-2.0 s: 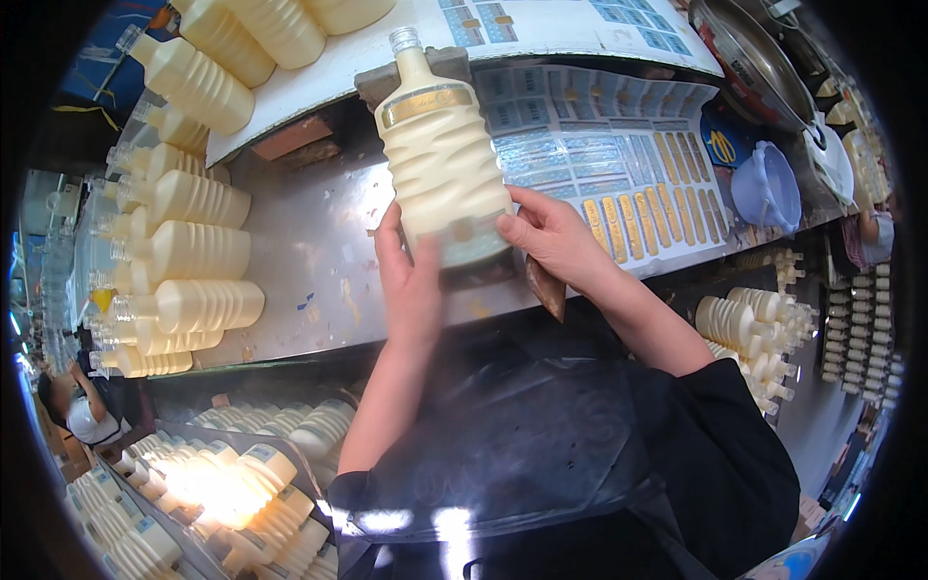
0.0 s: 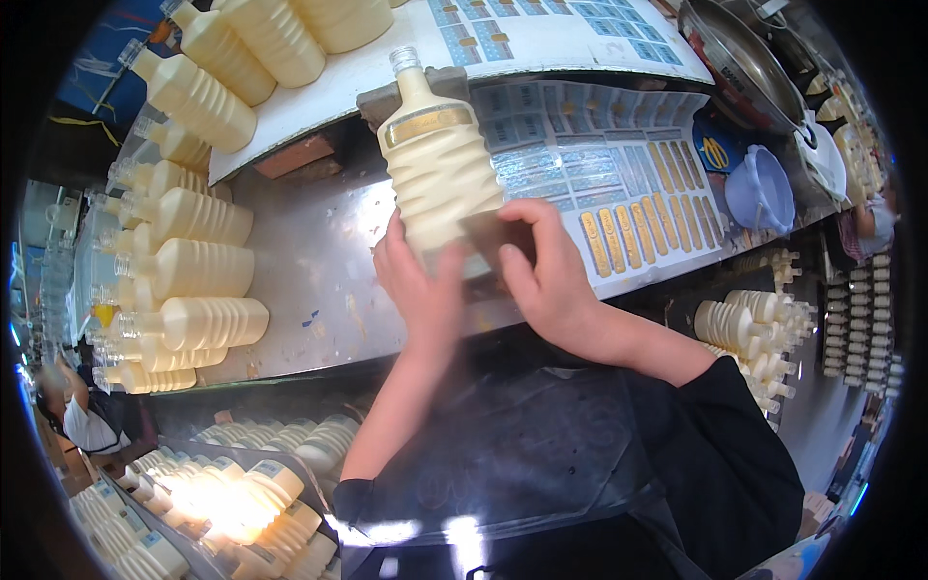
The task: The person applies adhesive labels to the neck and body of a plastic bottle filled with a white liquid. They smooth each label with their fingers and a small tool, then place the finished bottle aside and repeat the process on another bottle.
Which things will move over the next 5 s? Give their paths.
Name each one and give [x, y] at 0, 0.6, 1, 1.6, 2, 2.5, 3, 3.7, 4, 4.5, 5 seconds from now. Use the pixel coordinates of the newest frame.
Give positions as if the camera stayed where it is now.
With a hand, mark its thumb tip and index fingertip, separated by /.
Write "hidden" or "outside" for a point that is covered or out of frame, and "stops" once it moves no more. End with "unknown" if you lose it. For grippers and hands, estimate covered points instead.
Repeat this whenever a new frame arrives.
brown flat scraper: [493, 239] [526, 212] [483, 240] [465, 268] [512, 231] [496, 263] [487, 272] [522, 237] [522, 205] [484, 242] [498, 238]
left hand: [448, 242]/[396, 206] [470, 274]/[404, 216] [470, 269]/[410, 213] [463, 261]/[418, 213] [475, 272]/[412, 214] [464, 248]/[395, 207] [429, 238]/[390, 207] [431, 245]/[412, 212] [424, 250]/[411, 213] [421, 252]/[407, 222] [397, 253]/[412, 224]
right hand: [509, 247]/[507, 210] [536, 218]/[541, 181] [517, 270]/[504, 262] [487, 315]/[472, 300] [516, 246]/[524, 217] [508, 251]/[513, 220] [504, 257]/[506, 227] [528, 231]/[532, 202] [531, 209]/[538, 183] [511, 268]/[501, 259] [452, 326]/[431, 312]

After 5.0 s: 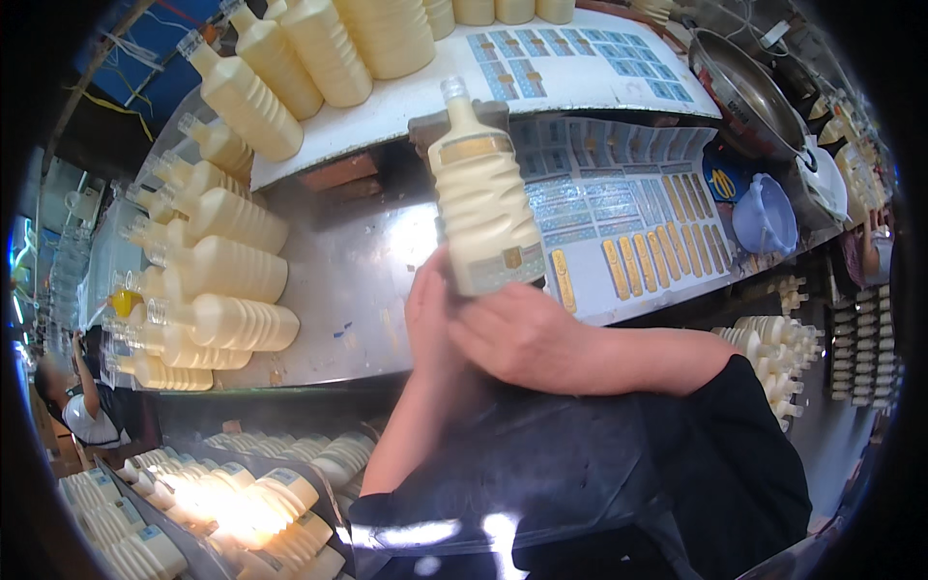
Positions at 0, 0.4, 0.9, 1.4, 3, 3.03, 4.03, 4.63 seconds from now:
brown flat scraper: [532, 259] [538, 258] [558, 213] [521, 166] hidden hidden [630, 336] hidden
long blue strip label: hidden hidden hidden hidden [564, 245] [565, 245] [580, 286] [571, 268]
left hand: [436, 270]/[451, 245] [499, 296]/[446, 244] [485, 284]/[443, 243] [501, 286]/[467, 242] [572, 330]/[592, 316] [571, 331]/[592, 316] [577, 330]/[581, 319] [557, 252]/[564, 244]
right hand: [489, 337]/[470, 323] [545, 254]/[547, 236] [568, 217]/[569, 191] [536, 171]/[529, 149] [593, 271]/[589, 253] [594, 272]/[589, 253] [603, 294]/[603, 295] [622, 306]/[607, 288]

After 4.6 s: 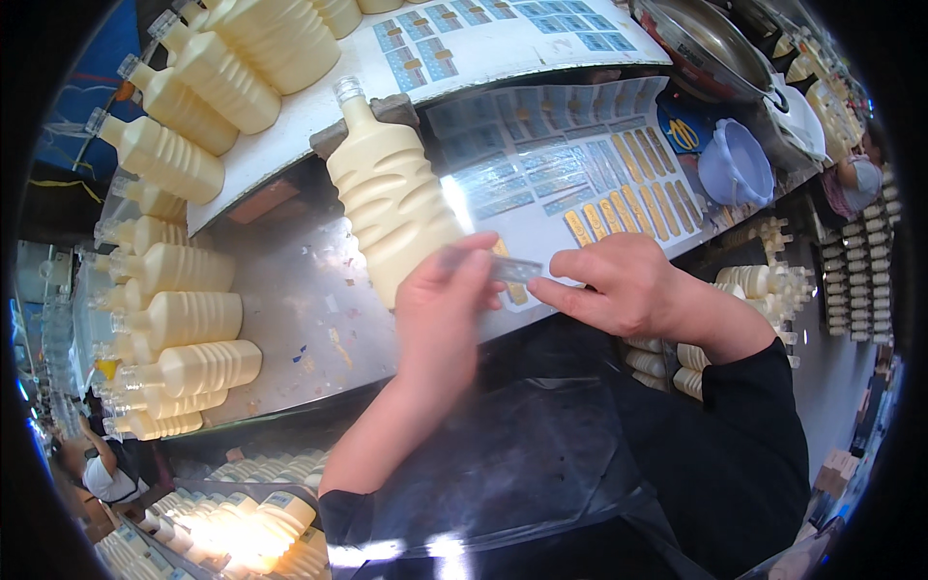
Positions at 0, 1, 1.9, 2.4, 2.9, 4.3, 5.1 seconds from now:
brown flat scraper: hidden [465, 204] [470, 200] [472, 207] [470, 207] [485, 192] [474, 213]
long blue strip label: [500, 267] [384, 161] [390, 162] [386, 168] [391, 170] [397, 165] [393, 171]
left hand: [479, 254]/[490, 240] [348, 169]/[343, 179] [355, 164]/[343, 159] [332, 164]/[361, 155] [353, 164]/[368, 158] [332, 188]/[346, 174] [349, 179]/[369, 168]
right hand: [566, 298]/[543, 284] [410, 148]/[419, 150] [420, 146]/[425, 144] [410, 139]/[404, 137] [402, 147]/[406, 144] [426, 133]/[416, 142] [415, 140]/[412, 142]

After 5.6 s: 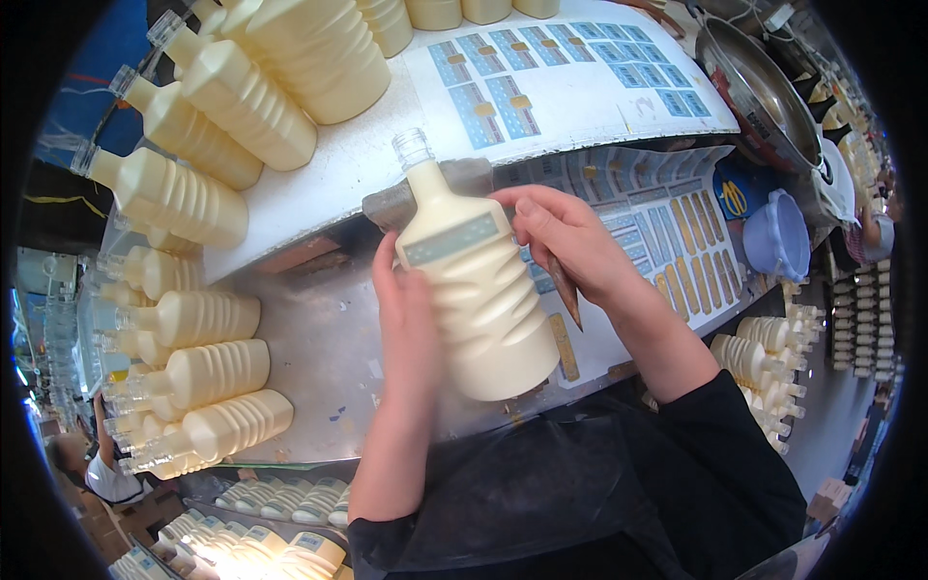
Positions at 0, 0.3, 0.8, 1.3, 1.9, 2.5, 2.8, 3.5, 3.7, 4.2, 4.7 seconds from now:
brown flat scraper: [564, 290] [559, 326] [562, 360] [569, 349] [569, 301] [553, 295] [552, 297] [549, 297] [548, 289] [545, 293] [573, 260]
long blue strip label: [451, 241] [445, 243] [446, 269] [453, 265] [466, 233] [455, 238] [458, 238] [457, 239] [456, 237] [455, 241] [450, 234]
left hand: [420, 266]/[399, 235] [449, 280]/[418, 236] [439, 304]/[425, 234] [459, 301]/[421, 237] [477, 275]/[419, 232] [396, 242]/[412, 231] [407, 239]/[413, 232] [406, 238]/[408, 226] [396, 236]/[409, 224] [398, 240]/[409, 224] [366, 241]/[405, 218]
right hand: [509, 209]/[484, 202] [516, 239]/[489, 212] [523, 271]/[503, 224] [532, 254]/[505, 213] [522, 230]/[494, 209] [492, 212]/[475, 202] [490, 218]/[474, 204] [484, 212]/[470, 203] [488, 207]/[470, 202] [484, 214]/[470, 204] [527, 174]/[501, 185]

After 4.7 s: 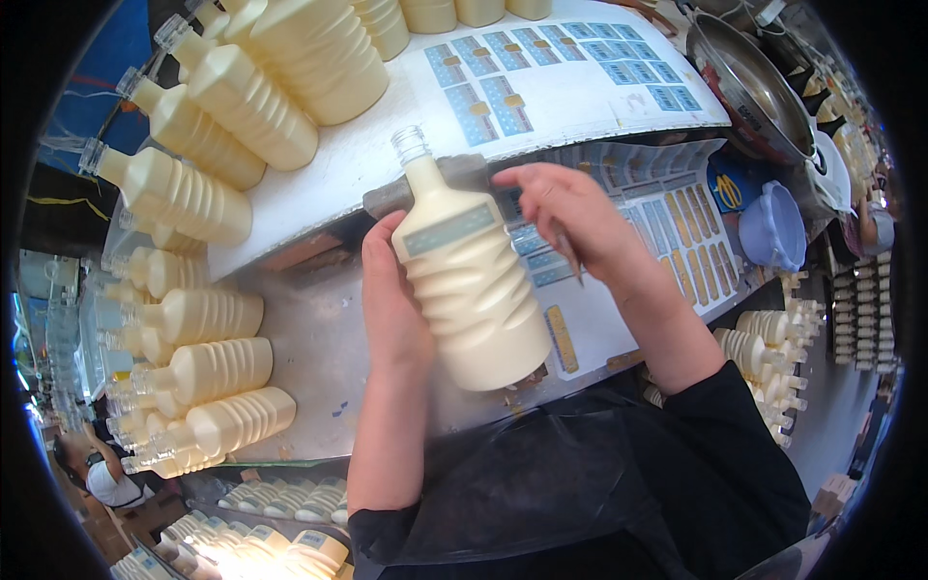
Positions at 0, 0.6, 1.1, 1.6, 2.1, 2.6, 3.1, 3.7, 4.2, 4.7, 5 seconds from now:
cream ribbed bottle: [467, 280] [470, 281] [469, 281] [470, 282] [470, 283] [465, 289] [469, 281] [470, 304] [471, 282] stops
brown flat scraper: [568, 252] [542, 282] [540, 282] [540, 282] [541, 284] [441, 169] [488, 157] [406, 170] [449, 172] [502, 150] [423, 166]
long blue strip label: [450, 229] [453, 235] [453, 235] [453, 236] [453, 236] [428, 240] [454, 233] [452, 232] [450, 232] [457, 230] [437, 238]
left hand: [369, 237]/[405, 214] [399, 234]/[408, 219] [400, 234]/[408, 218] unknown
right hand: [522, 169]/[498, 181] [483, 209]/[475, 205] [478, 205]/[473, 206] [477, 208]/[475, 205] [479, 209]/[474, 206] [459, 169]/[457, 135] [503, 157]/[502, 130] [433, 194]/[419, 148] [465, 175]/[454, 135] [513, 156]/[507, 120] [442, 183]/[437, 144]

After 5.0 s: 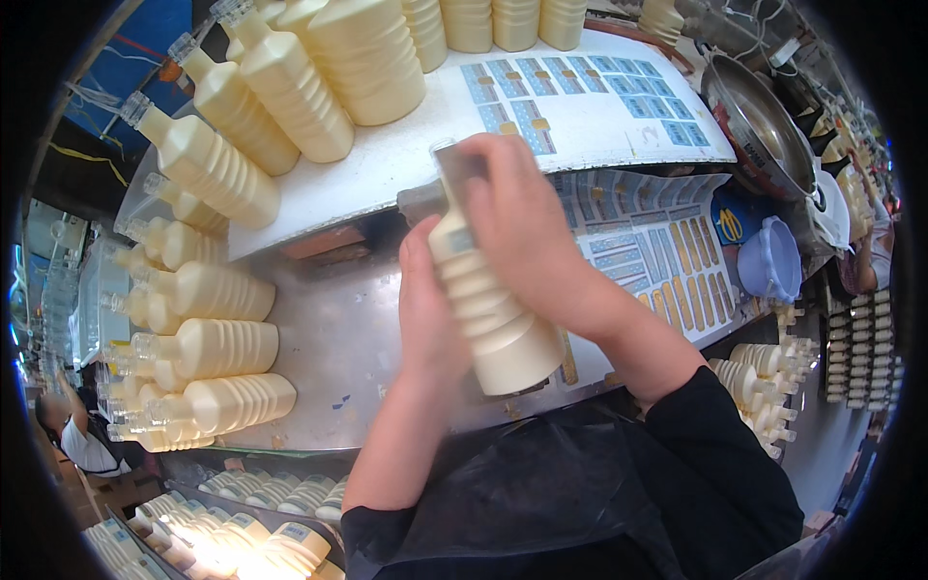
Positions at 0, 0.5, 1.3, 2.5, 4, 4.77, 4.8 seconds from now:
brown flat scraper: [457, 171] [500, 172] [649, 192] hidden [566, 391] stops
long blue strip label: [460, 241] [476, 236] [455, 238] [469, 220] stops
blue rectangular label: [677, 133] [677, 133] [677, 128] [512, 361] stops
left hand: [409, 237]/[444, 216] [427, 234]/[444, 228] [469, 333]/[420, 291] [489, 342]/[439, 310] [488, 349]/[434, 312] [493, 355]/[435, 312] [493, 355]/[435, 311]
right hand: [473, 188]/[471, 152] [515, 188]/[512, 153] [667, 148]/[656, 137] [551, 369]/[534, 361] [525, 344]/[538, 284] [522, 353]/[537, 282] unknown

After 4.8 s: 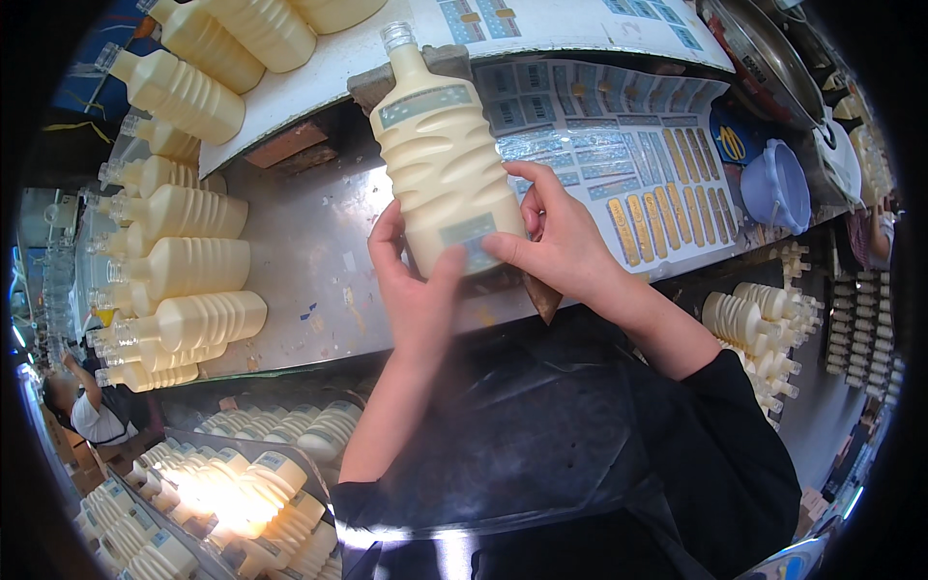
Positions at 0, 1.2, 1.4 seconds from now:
brown flat scraper: [544, 296] [540, 238] [509, 203]

